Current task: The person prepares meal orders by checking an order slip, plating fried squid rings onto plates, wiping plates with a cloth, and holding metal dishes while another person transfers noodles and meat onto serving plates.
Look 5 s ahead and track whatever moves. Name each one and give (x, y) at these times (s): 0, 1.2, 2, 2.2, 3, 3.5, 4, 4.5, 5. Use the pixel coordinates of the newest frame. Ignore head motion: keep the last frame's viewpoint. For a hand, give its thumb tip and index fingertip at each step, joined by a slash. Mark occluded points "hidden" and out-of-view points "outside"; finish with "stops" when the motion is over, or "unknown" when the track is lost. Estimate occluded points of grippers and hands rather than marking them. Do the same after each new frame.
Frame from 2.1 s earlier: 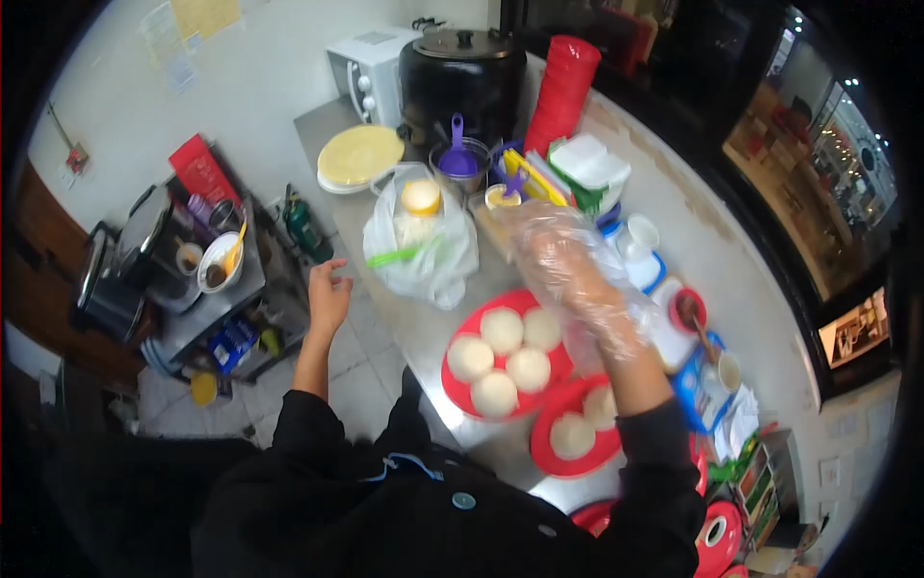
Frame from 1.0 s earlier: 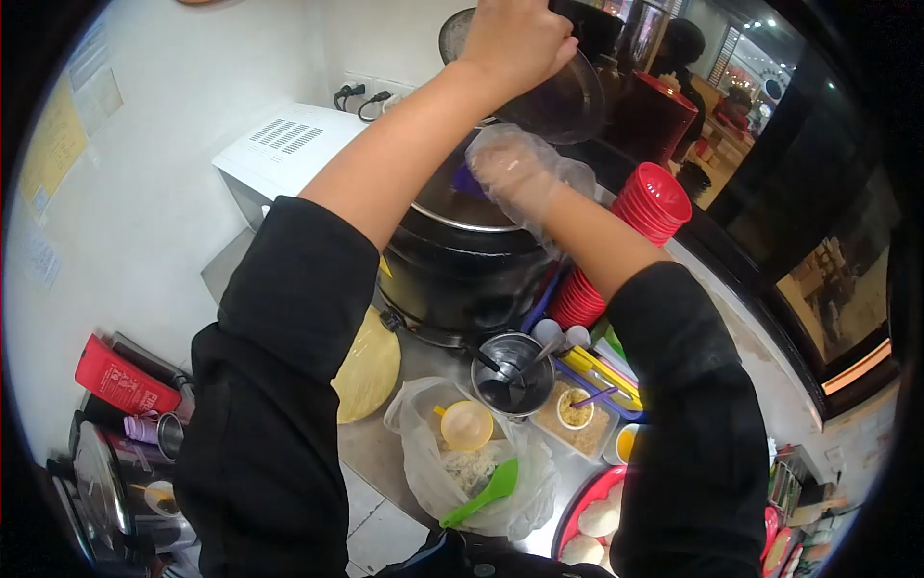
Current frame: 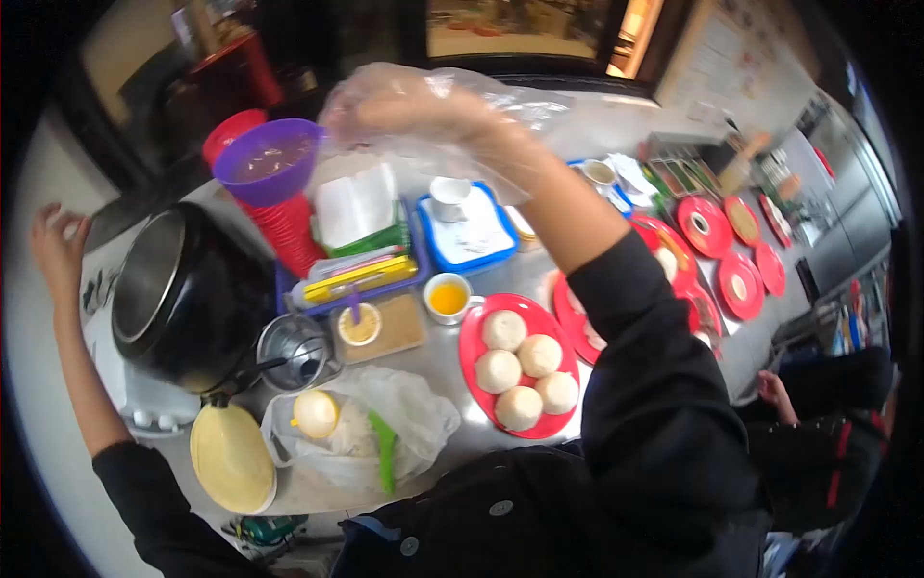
purple plastic ladle: (270, 160) (679, 227) (684, 226) (684, 225) (633, 174) (141, 255) (155, 307) (146, 263) (297, 244)
soup warmer lid: (123, 210) (109, 245) hidden hidden (116, 215) (111, 197) (105, 208) (115, 207) (147, 275)
left hand: (76, 221)/(68, 222) (73, 263)/(51, 254) unknown
right hand: (352, 132)/(347, 131) (688, 244)/(692, 240) (691, 244)/(697, 240) (693, 243)/(698, 238) (665, 181)/(668, 188) (162, 236)/(163, 219) (145, 285)/(151, 281) (162, 240)/(173, 232) (368, 236)/(371, 215)

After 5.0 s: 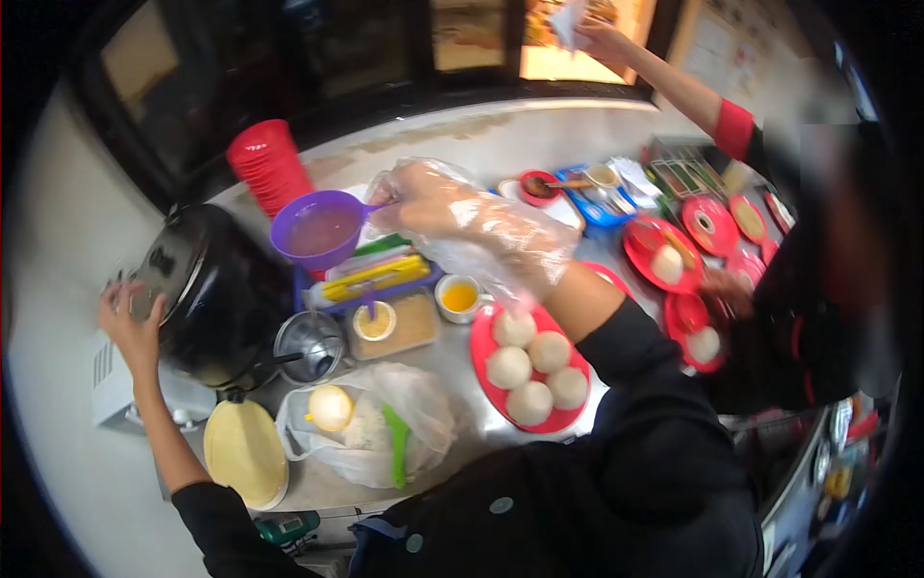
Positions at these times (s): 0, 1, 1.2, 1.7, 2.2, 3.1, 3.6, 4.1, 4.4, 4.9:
purple plastic ladle: (319, 228) (711, 311) (711, 309) (719, 305) (720, 301) (427, 295) (312, 342) stops
left hand: (151, 295)/(133, 285) (450, 316)/(441, 307) (453, 319)/(444, 310) (462, 328)/(454, 318) (493, 329)/(484, 318) (435, 404)/(428, 388) (404, 433)/(399, 419) (552, 387)/(554, 371) (607, 370)/(609, 356) (655, 360)/(657, 346)
right hand: (382, 222)/(384, 206) (726, 335)/(727, 332) (727, 332)/(729, 328) (734, 328)/(737, 323) (737, 324)/(740, 317) (489, 324)/(477, 308) (489, 310)/(486, 288) (711, 362)/(710, 360) (711, 362)/(710, 360) (715, 355)/(717, 352)

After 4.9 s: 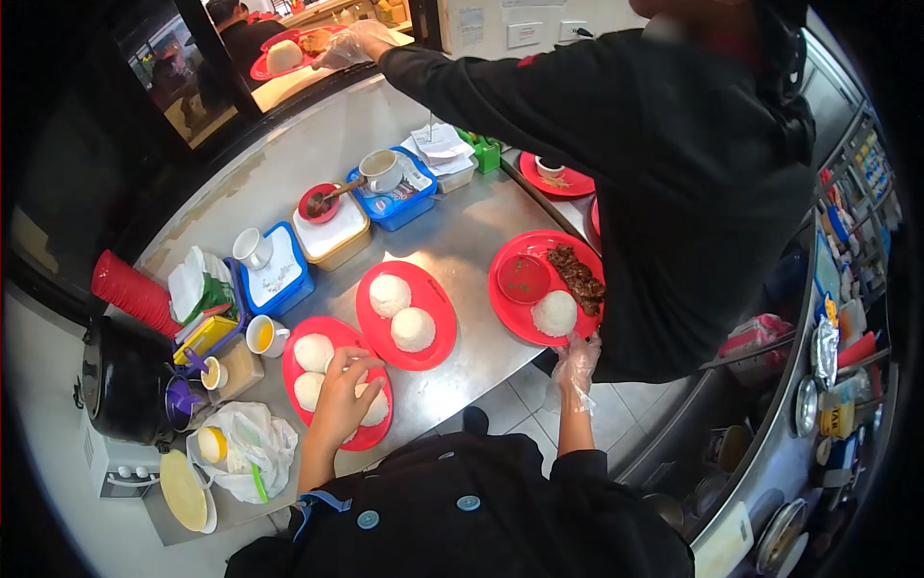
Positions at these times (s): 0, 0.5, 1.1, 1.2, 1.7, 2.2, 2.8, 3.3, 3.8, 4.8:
red plate with rice, meat and soup bowl: (547, 288) (519, 311) (429, 294) (408, 277) (339, 146) (336, 41) (343, 53) stops
white paper order slip: (587, 96) (587, 96) (587, 96) (587, 96) (587, 96) (587, 96) (587, 96) (587, 96) (587, 96) (521, 201)
left hand: (384, 384)/(381, 368) (341, 401)/(337, 385) (305, 416)/(299, 403) (303, 407)/(296, 395) (328, 365)/(317, 351) (319, 346)/(308, 337) (303, 330)/(292, 321) (368, 270)/(363, 256) (601, 246)/(581, 220) (499, 196)/(506, 186)
right hand: (573, 331)/(585, 323) (551, 355)/(567, 338) (495, 331)/(501, 302) (477, 306)/(483, 279) (404, 125)/(400, 120) (373, 32)/(372, 34) (377, 47)/(380, 47) (394, 103)/(392, 95) (484, 274)/(468, 242) (559, 217)/(580, 190)

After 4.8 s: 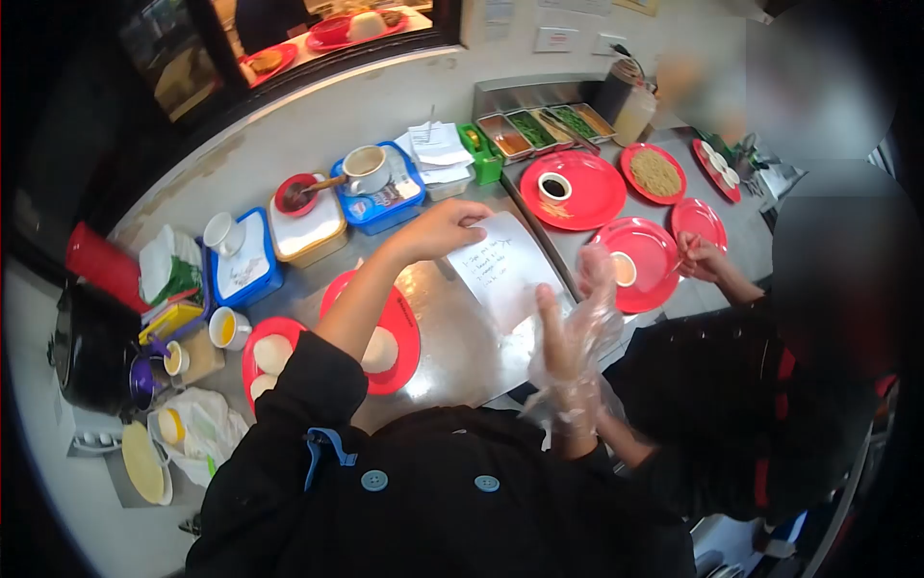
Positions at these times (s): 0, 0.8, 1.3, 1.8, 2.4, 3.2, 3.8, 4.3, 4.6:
white paper order slip: (502, 269) (496, 303) (491, 307) (491, 307) (491, 307) (464, 187) (434, 148) stops
black-framed sliding window pane: (166, 61) (166, 61) (166, 61) (166, 61) (166, 61) (166, 61) (166, 61) (189, 45) (264, 20)
left hand: (484, 234)/(496, 222) (482, 316)/(475, 289) (490, 366)/(488, 327) (480, 383)/(486, 343) (468, 317)/(461, 294) (451, 178)/(450, 166) (395, 111)/(380, 92) (249, 37)/(257, 56) (356, 5)/(350, 15)
right hand: (545, 286)/(578, 259) (539, 335)/(545, 320) (510, 314)/(506, 312) (500, 338)/(495, 340) (501, 437)/(507, 433) (482, 180)/(485, 174) (451, 132)/(459, 128) (476, 254)/(471, 248) (467, 242)/(462, 236)

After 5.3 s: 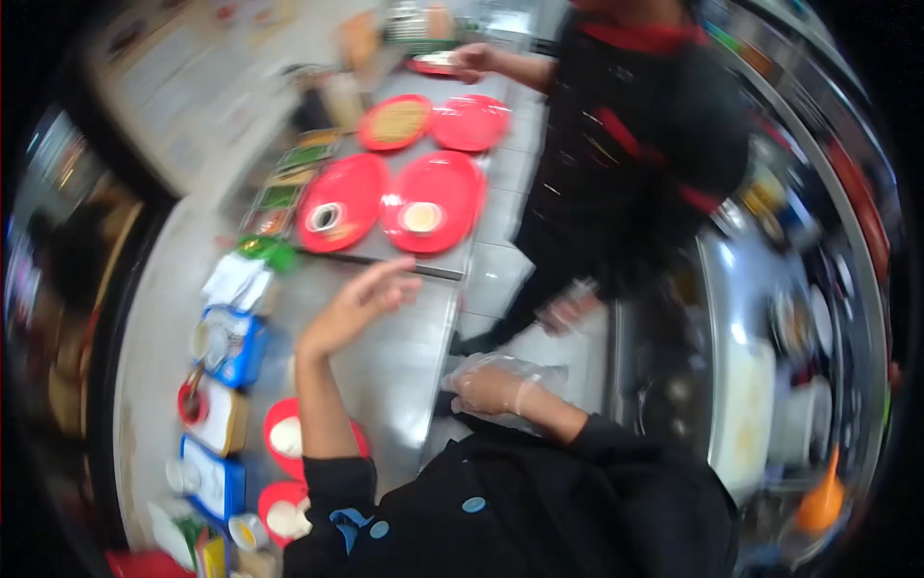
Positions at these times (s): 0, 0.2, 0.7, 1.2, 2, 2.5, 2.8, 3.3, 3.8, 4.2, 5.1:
metal strainer bowl of squid rings: hidden (797, 322) (797, 322) (806, 310) (792, 269) (595, 156) (496, 142) (421, 162) (410, 173) (411, 167) (413, 157)
left hand: (397, 292)/(408, 263) (536, 392)/(540, 372) (553, 407)/(547, 401) (754, 316)/(752, 318) (762, 261)/(759, 264) (569, 185)/(567, 188) (481, 181)/(480, 184) (448, 209)/(447, 211) (443, 220)/(440, 223) (441, 215)/(438, 217) (440, 205)/(429, 208)
right hand: (458, 402)/(456, 389) (540, 440)/(545, 427) (660, 372)/(661, 365) (797, 335)/(799, 329) (794, 288)/(808, 265) (616, 188)/(594, 155) (523, 159)/(500, 141) (466, 114)/(459, 109) (461, 139)/(448, 129) (462, 132)/(450, 125) (468, 103)/(458, 99)

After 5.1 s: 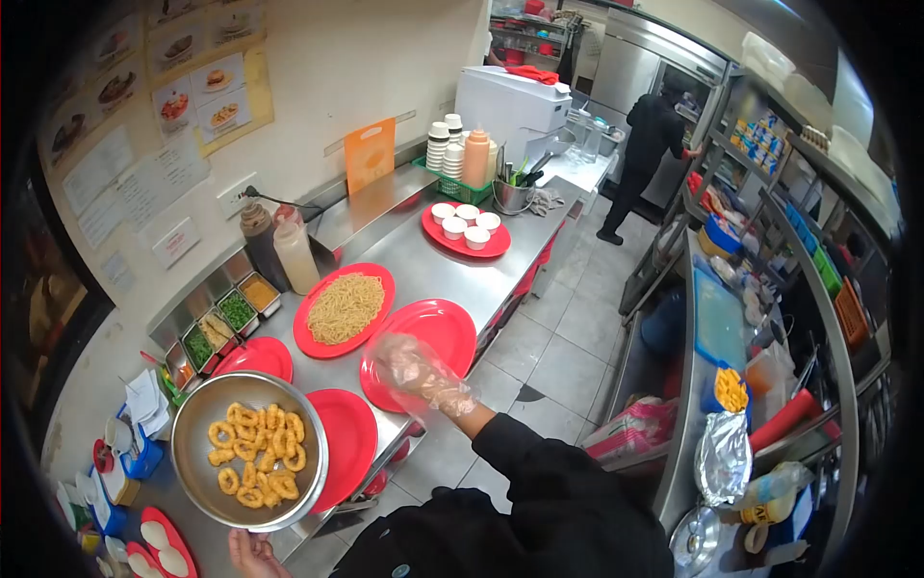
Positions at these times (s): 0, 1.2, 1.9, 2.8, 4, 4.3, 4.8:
metal strainer bowl of squid rings: (250, 449) (250, 466) (208, 507) (250, 475) (237, 489) (251, 482) (232, 496)
handful of fried squid rings: hidden (249, 448) (276, 485) stops
handful of fried squid rings: hidden hidden hidden hidden (255, 462) (284, 454) (310, 422)
left hand: (240, 529)/(237, 520) (233, 535)/(239, 531) (214, 575)/(219, 572) (239, 539)/(247, 536) (229, 554)/(236, 552) (235, 545)/(244, 542) (228, 556)/(236, 554)
right hand: (378, 369)/(371, 356) (268, 455)/(252, 440) (306, 437)/(280, 413) (296, 444)/(268, 445) (267, 450)/(248, 447) (278, 435)/(274, 431) (312, 425)/(302, 413)

